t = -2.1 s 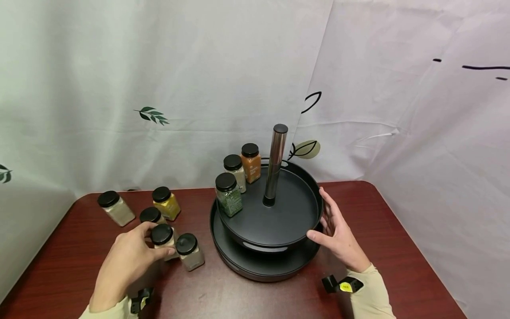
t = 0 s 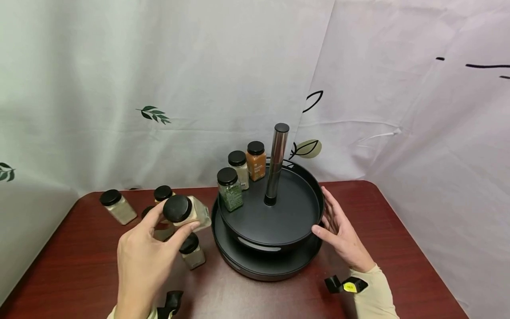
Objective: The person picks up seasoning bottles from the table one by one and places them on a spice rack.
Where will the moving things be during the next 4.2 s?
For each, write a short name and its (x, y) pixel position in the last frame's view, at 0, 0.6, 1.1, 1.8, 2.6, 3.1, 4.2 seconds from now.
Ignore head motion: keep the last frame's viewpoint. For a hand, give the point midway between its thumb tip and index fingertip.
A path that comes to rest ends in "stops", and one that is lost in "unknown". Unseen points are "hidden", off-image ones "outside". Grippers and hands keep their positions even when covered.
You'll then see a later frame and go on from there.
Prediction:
cream spice jar with black lid: (188, 213) (207, 211) (219, 211) (232, 212) (238, 212) stops
left hand: (181, 213) (201, 212) (214, 211) (227, 214) (228, 215) (227, 210) (224, 212)

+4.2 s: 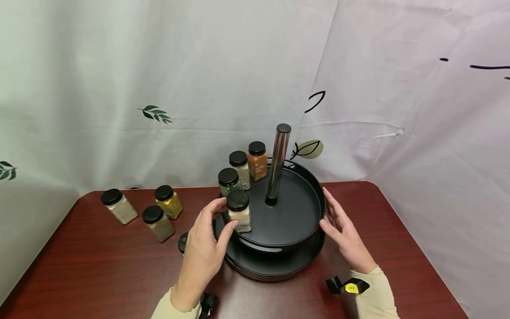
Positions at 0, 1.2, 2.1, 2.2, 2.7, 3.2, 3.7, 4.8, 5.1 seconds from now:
cream spice jar with black lid: (239, 211) (233, 197) stops
gray spice jar with black lid: (183, 244) (183, 244) (195, 249) (195, 249) (197, 248) (196, 248) (196, 246) (189, 234) (191, 227)
left hand: (225, 213) (187, 221) (191, 239) (191, 239) (192, 246) (193, 247) (189, 247) (180, 231) (182, 224)

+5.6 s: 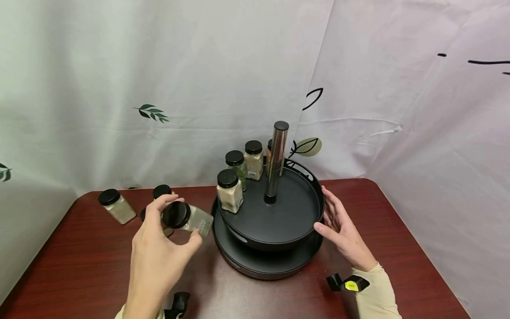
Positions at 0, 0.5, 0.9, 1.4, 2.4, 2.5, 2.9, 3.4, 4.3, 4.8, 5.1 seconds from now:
gray spice jar with black lid: (189, 218) (194, 214) (205, 210) (223, 211) (238, 213) (238, 213) (239, 213) (239, 211) (231, 196) stops
left hand: (179, 215) (181, 213) (195, 212) (212, 213) (229, 219) (229, 219) (233, 218) (231, 213) (224, 210) (188, 200) (160, 196)

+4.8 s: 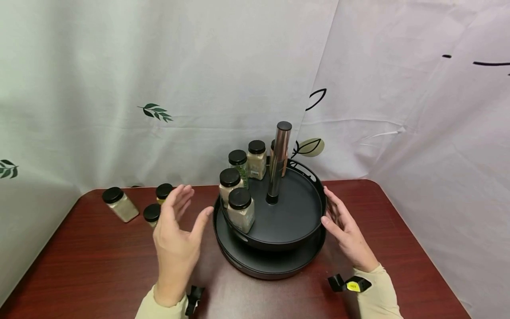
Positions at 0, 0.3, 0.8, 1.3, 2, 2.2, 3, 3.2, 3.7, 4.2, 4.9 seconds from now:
brown spice jar with black lid: (152, 215) (152, 215) (152, 215) (152, 215) (159, 219) (162, 222) (164, 226) (164, 226) (166, 222) (169, 219) (204, 218)
left hand: (191, 198) (163, 194) (143, 196) (141, 203) (147, 213) (148, 218) (149, 227) (150, 226) (150, 221) (145, 212) (169, 206)
right hand: (323, 204) (323, 205) (322, 206) (319, 208) (315, 211) (315, 211) (314, 211) (317, 204) (322, 198) stops

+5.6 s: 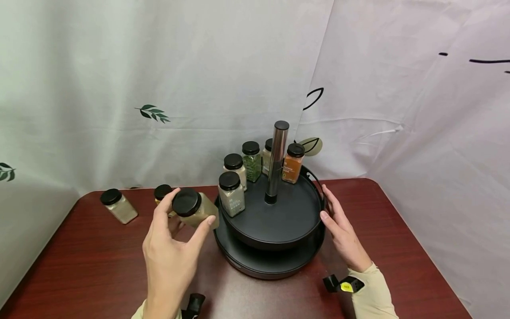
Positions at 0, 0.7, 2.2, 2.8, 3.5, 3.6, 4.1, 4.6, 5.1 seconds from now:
brown spice jar with black lid: (195, 209) (221, 214) (246, 217) (246, 215) (246, 212) stops
left hand: (190, 205) (217, 214) (240, 221) (242, 220) (242, 216) (242, 216) (242, 215) (226, 209) (208, 203)

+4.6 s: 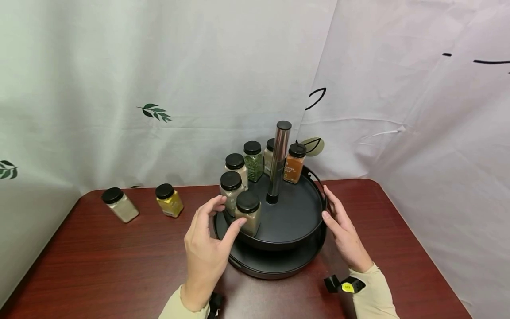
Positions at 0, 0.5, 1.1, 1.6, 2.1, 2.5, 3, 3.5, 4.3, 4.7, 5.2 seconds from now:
off-white spice jar with black lid: (120, 205) (120, 205) (120, 205) (120, 205) (120, 205) (120, 205) (120, 215) (120, 217) stops
left hand: (227, 209) (209, 202) (186, 197) (157, 205) (124, 211) (109, 214) (102, 212) (100, 215) (97, 219) stops

